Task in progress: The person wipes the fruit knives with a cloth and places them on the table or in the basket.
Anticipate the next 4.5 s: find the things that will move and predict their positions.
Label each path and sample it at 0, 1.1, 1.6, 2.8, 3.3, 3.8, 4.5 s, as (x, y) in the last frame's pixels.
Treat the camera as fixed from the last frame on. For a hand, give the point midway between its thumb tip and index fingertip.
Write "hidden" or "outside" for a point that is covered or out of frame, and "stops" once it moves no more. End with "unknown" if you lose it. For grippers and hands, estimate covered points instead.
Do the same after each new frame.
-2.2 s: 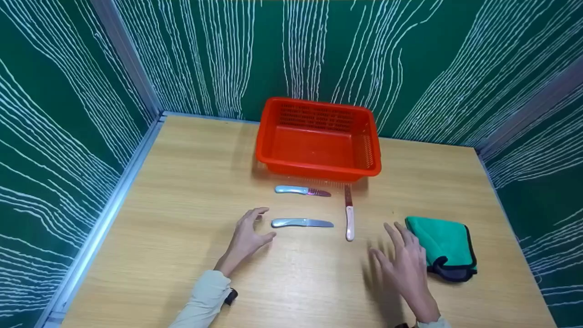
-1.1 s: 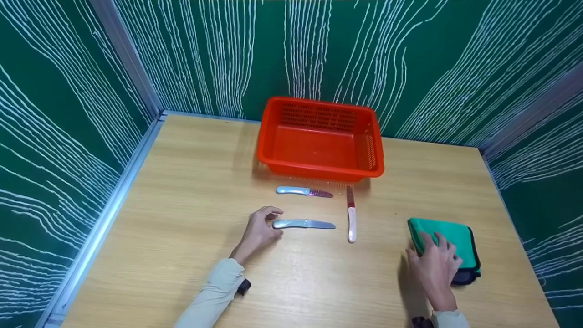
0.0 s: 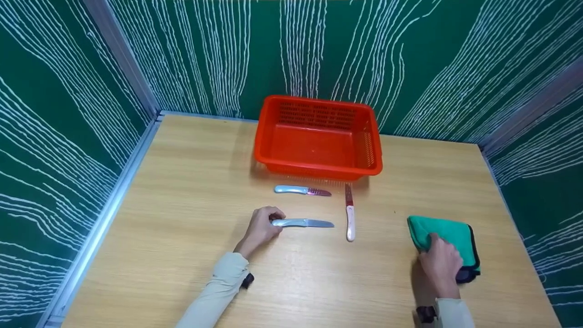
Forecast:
knife with gray-green handle: (302, 222) (304, 224) (304, 218) (316, 222) (323, 229) (325, 230) (325, 234)
green cloth with black trim: (445, 244) (446, 245) (445, 248) (417, 244) (402, 235) (372, 239) (360, 229)
left hand: (295, 221) (295, 219) (294, 215) (300, 222) (306, 228) (307, 231) (308, 235)
right hand: (442, 241) (441, 239) (444, 245) (441, 234) (427, 228) (384, 236) (363, 246)

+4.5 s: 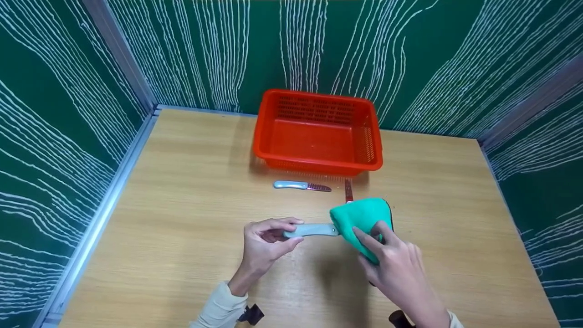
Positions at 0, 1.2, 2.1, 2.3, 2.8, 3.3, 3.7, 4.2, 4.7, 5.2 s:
knife with gray-green handle: (328, 230) (322, 223) (326, 224) (328, 225) (324, 226) (319, 221) (319, 221) (324, 223) stops
green cloth with black trim: (363, 225) (391, 240) (363, 225) (363, 227) (367, 237) (375, 241) (384, 240) (379, 239) (363, 231) (363, 227)
left hand: (310, 231) (302, 227) (309, 227) (309, 228) (305, 228) (300, 222) (300, 224) (306, 225) (310, 226) (310, 229)
right hand: (365, 242) (410, 223) (358, 233) (363, 233) (373, 233) (387, 226) (402, 221) (397, 221) (369, 230) (365, 234)

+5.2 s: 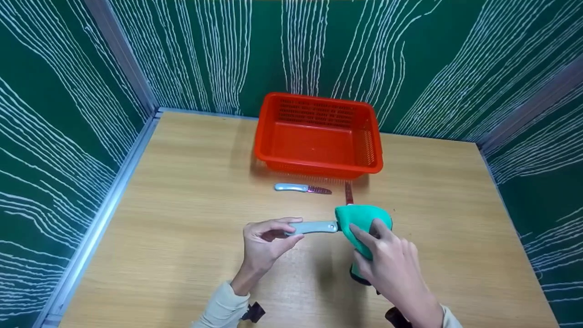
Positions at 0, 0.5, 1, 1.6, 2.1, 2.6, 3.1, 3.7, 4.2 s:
knife with gray-green handle: (329, 227) (324, 226) (320, 223) (326, 225) (326, 226) (325, 228) (321, 227) (317, 223) (319, 230)
green cloth with black trim: (363, 230) (368, 239) (380, 242) (374, 240) (360, 229) (359, 235) (373, 243) (381, 247) (382, 249)
left hand: (311, 231) (305, 229) (300, 227) (308, 229) (308, 229) (306, 228) (302, 228) (298, 221) (298, 221)
right hand: (365, 236) (376, 232) (397, 227) (391, 224) (361, 233) (365, 234) (382, 233) (394, 233) (397, 233)

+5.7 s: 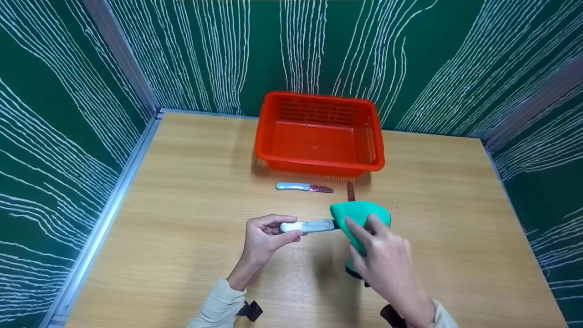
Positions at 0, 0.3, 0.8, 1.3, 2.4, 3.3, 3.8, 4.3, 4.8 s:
green cloth with black trim: (360, 229) (358, 228) (367, 238) (383, 245) (364, 230) (375, 244) (375, 241) (360, 229) (361, 236)
right hand: (360, 229) (356, 232) (374, 237) (397, 229) (362, 237) (387, 231) (388, 225) (358, 234) (366, 234)

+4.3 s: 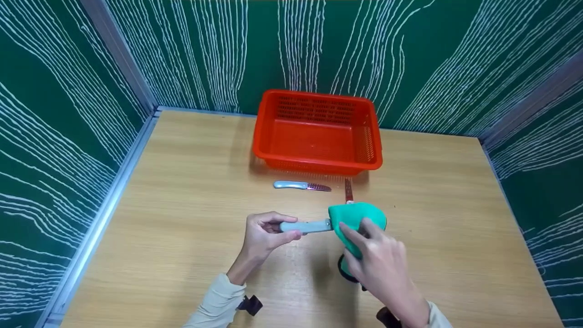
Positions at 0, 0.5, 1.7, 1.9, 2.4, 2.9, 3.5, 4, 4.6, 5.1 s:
knife with gray-green handle: (323, 225) (321, 227) (324, 220) (323, 220) (320, 221) (311, 210) (303, 161) (301, 142) stops
green cloth with black trim: (357, 228) (358, 235) (357, 234) (357, 225) (356, 230) (373, 242) (385, 250) (394, 254) stops
left hand: (309, 224) (306, 223) (309, 218) (309, 218) (305, 218) (296, 203) (288, 156) (289, 136) (290, 131) (292, 132)
right hand: (355, 233) (363, 233) (367, 223) (354, 227) (360, 228) (381, 230) (398, 234) (408, 234) (413, 234) (408, 235)

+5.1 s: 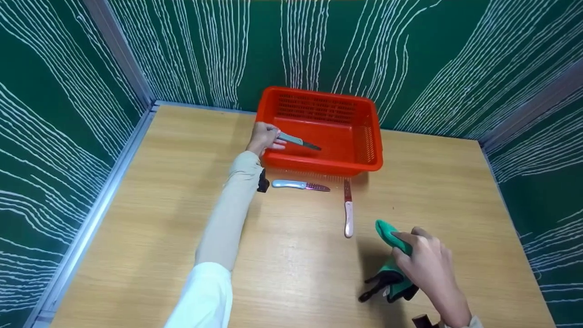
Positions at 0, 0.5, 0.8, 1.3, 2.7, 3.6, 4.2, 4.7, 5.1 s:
left hand: (293, 131) (291, 137) (291, 139) (302, 130) (296, 175) (293, 182) (293, 182) (296, 177) (298, 183)

